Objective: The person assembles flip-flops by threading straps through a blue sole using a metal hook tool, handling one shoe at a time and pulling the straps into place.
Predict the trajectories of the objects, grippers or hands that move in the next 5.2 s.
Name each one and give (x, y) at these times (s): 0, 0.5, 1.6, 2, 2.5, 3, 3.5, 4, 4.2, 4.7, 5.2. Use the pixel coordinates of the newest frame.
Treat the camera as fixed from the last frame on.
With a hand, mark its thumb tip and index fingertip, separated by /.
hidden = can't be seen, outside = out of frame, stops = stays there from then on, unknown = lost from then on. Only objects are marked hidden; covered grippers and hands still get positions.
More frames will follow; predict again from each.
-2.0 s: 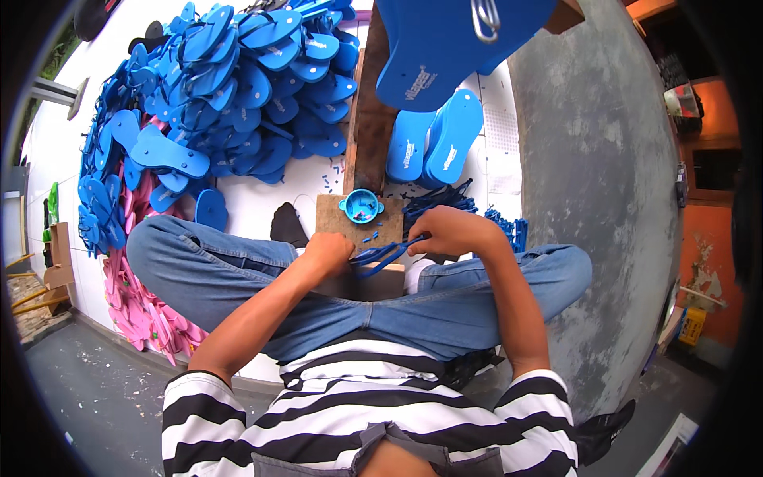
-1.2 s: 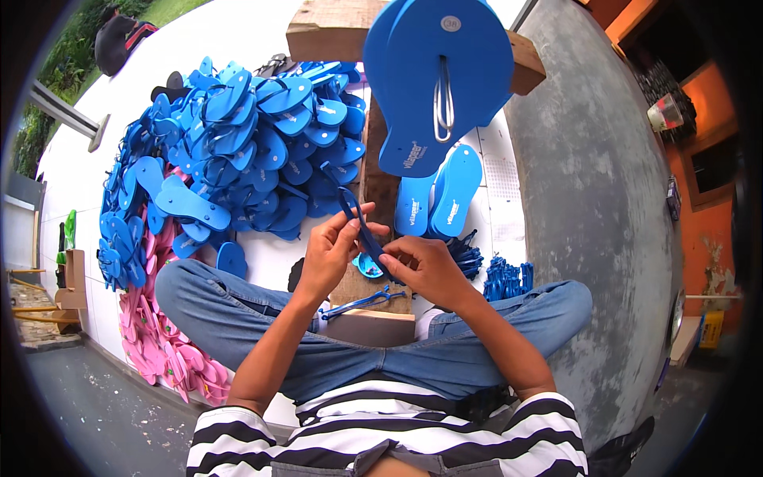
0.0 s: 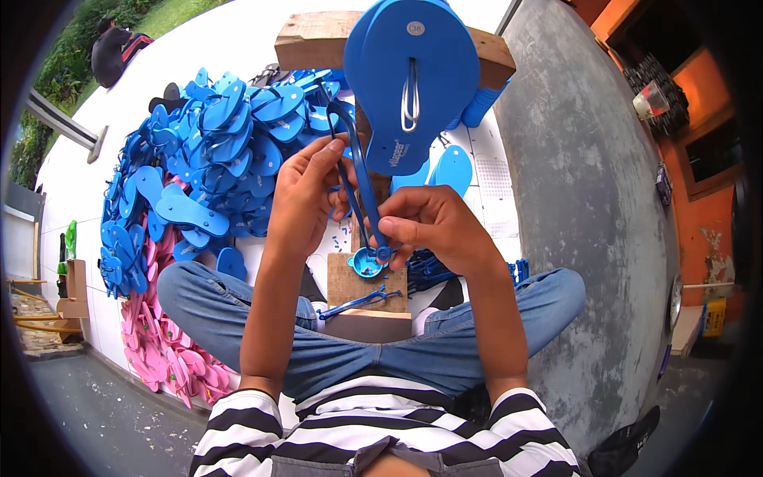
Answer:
blue flip-flop sole: (411, 83) (411, 83) (408, 85) (407, 100) (415, 121) (376, 247) (377, 194) (462, 220) (433, 210) (432, 186) (448, 131)
blue flip-flop strap: (358, 185) (399, 212) (459, 145) (469, 144) (413, 217) (377, 262) (361, 250) hidden hidden hidden (431, 232)
left hand: (337, 142)/(355, 144) (410, 240)/(410, 223) (400, 49)/(400, 7) (415, 63)/(398, 25) (399, 85)/(396, 61) (363, 226)/(357, 205) (340, 181)/(324, 156) (365, 217)/(352, 172) (395, 219)/(396, 185) (389, 188)/(387, 150) (398, 156)/(385, 121)
right hand: (382, 222)/(373, 227) (400, 193)/(392, 167) (434, 131)/(436, 113) (444, 126)/(449, 114) (432, 89)/(428, 76) (387, 261)/(408, 238) (390, 239)/(353, 246) (440, 221)/(460, 189) (419, 218)/(451, 179) (408, 209)/(452, 151) (419, 189)/(478, 110)

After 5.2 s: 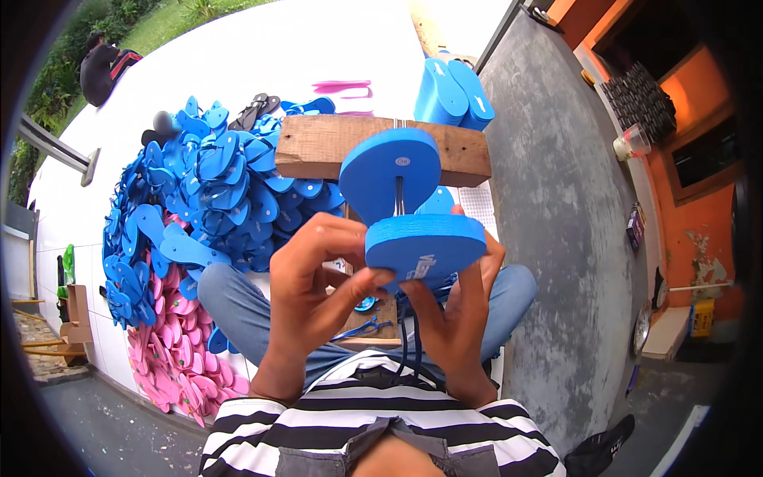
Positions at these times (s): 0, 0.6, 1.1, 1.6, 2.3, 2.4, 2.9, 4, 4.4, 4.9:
blue flip-flop sole: (423, 250) (414, 251) (414, 184) (410, 190) (410, 190) (410, 190) (410, 190) (404, 192) (402, 190) (406, 203)
blue flip-flop strap: (408, 324) (405, 334) (408, 274) (403, 275) (407, 246) (408, 246) (404, 275) (403, 282) (398, 235) (407, 249)
left hand: (384, 273)/(374, 247) (385, 252)/(377, 230) (383, 179)/(364, 176) (395, 262)/(394, 248) (354, 292)/(358, 286) (333, 285)/(334, 277) (393, 280)/(398, 279) (395, 180)/(389, 147) (397, 179)/(390, 147) (396, 193)/(384, 165)
right hand: (401, 281)/(451, 215) (405, 263)/(432, 230) (408, 191)/(477, 169) (412, 250)/(417, 240) (438, 301)/(437, 294) (459, 296)/(460, 288) (416, 280)/(399, 262) (397, 254)/(405, 244) (401, 229)/(407, 228) (397, 233)/(399, 225)

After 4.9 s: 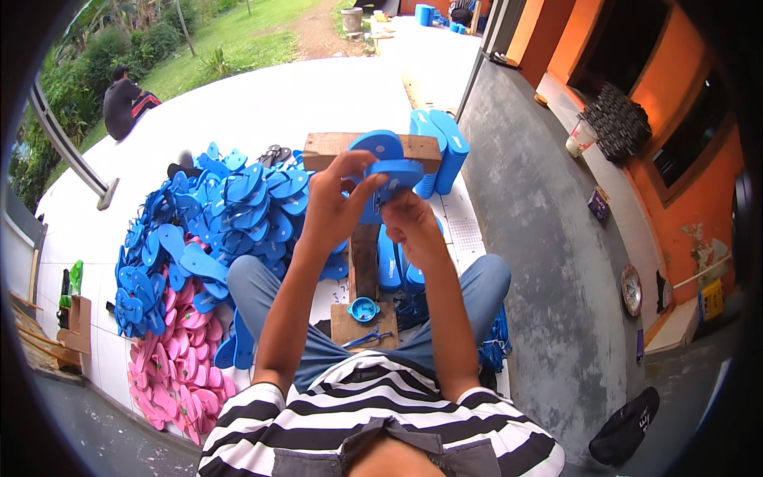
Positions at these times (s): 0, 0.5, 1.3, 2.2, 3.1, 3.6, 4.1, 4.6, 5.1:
blue flip-flop sole: (389, 186) (392, 191) (375, 309) (367, 253) (363, 219) (360, 236) (386, 193) (361, 221) (360, 211)
blue flip-flop strap: (393, 227) (384, 241) (353, 320) hidden (351, 287) (356, 297) (360, 306) (365, 315) (346, 276)
left hand: (380, 171)/(372, 158) (383, 161)/(396, 163) (367, 267)/(367, 267) (386, 279)/(356, 242) (381, 228)/(352, 193) (371, 234)/(342, 219) (394, 201)/(363, 156) (373, 229)/(346, 199) (377, 222)/(345, 187)
right hand: (385, 213)/(386, 209) (388, 188)/(390, 150) (369, 297)/(383, 291) (387, 261)/(390, 233) (383, 244)/(396, 236) (381, 249)/(394, 233) (391, 235)/(407, 227) (382, 236)/(391, 218) (380, 232)/(393, 211)

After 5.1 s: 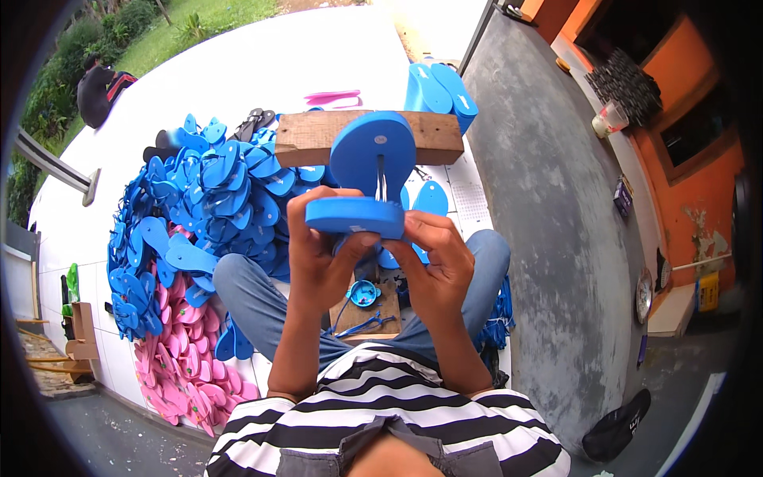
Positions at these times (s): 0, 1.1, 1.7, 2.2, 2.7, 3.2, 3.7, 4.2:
blue flip-flop sole: (356, 222) (363, 175) stops
blue flip-flop strap: (343, 308) (410, 275) (409, 267) (391, 267) (393, 258) (397, 254) (387, 246) (367, 246)
left hand: (379, 235)/(334, 192) (399, 284)/(399, 279) (420, 288)/(413, 255) (388, 276)/(387, 271) (311, 269)/(314, 254) (413, 275)/(410, 249) (380, 251)/(374, 244) (357, 146)/(336, 106)
right hand: (382, 244)/(399, 219) (430, 273)/(433, 261) (413, 275)/(426, 253) (401, 281)/(394, 265) (444, 254)/(424, 254) (422, 247)/(419, 236) (405, 227)/(398, 216) (393, 220)/(379, 224)

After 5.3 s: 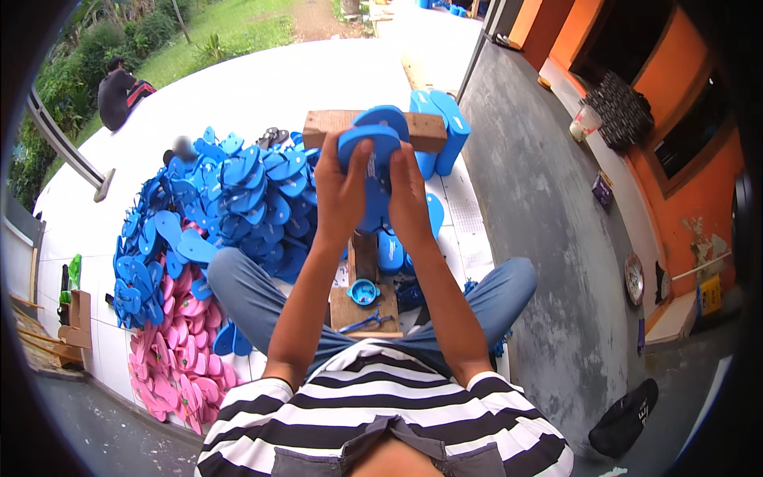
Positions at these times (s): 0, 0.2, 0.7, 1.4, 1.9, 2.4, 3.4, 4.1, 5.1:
blue flip-flop sole: (371, 173) (368, 204) (389, 292) (351, 279) (324, 264) (343, 272) (311, 258) (321, 255) (320, 245)
blue flip-flop strap: hidden hidden hidden (359, 323) (330, 265) (347, 267) (313, 252) (322, 259) (325, 258)
blue flip-flop strap: (365, 322) (365, 322) (365, 322) (365, 322) (365, 322) (365, 322) (365, 322) (356, 319) (399, 171)
left hand: (369, 144)/(362, 137) (363, 194)/(357, 188) (394, 326)/(382, 303) (352, 290)/(342, 273) (293, 276)/(290, 272) (323, 308)/(318, 291) (304, 254)/(300, 251) (323, 266)/(313, 257) (374, 234)/(369, 219)
right hand: (400, 153)/(380, 144) (395, 206)/(381, 198) (396, 302)/(403, 282) (370, 296)/(365, 273) (385, 306)/(389, 296) (393, 272)/(397, 270) (365, 314)/(370, 311) (386, 320)/(386, 319) (402, 204)/(397, 191)

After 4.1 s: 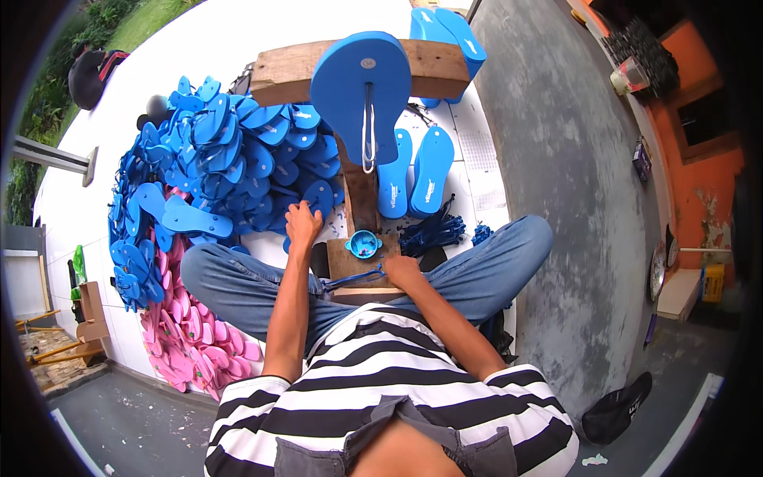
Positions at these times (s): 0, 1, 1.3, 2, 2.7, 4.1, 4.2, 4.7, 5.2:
blue flip-flop sole: (314, 205) (287, 256) (287, 256) (287, 256) (287, 256) (287, 256) (287, 256) hidden hidden
blue flip-flop sole: (361, 95) (361, 95) (363, 99) (366, 96) (367, 159) (365, 216) (367, 213) (370, 192) (393, 215)
blue flip-flop strap: (317, 203) (315, 216) (315, 224) (315, 224) hidden hidden hidden hidden hidden
blue flip-flop strap: (355, 278) (394, 183) (385, 196) (511, 242) hidden (366, 241) (363, 238) (350, 254) hidden
left hand: (318, 213)/(306, 204) (367, 201)/(360, 182) (325, 98)/(314, 68) (372, 67)/(363, 46) (365, 155)/(351, 130) (363, 209)/(352, 190) (368, 209)/(358, 189) (339, 204)/(317, 180) (369, 229)/(348, 198)
right hand: (389, 269)/(390, 266) (402, 172)/(395, 151) (389, 177)/(393, 160) (395, 141)/(398, 132) (385, 149)/(381, 124) (378, 234)/(392, 225) (380, 230)/(384, 229) (396, 219)/(367, 225) (384, 224)/(405, 194)

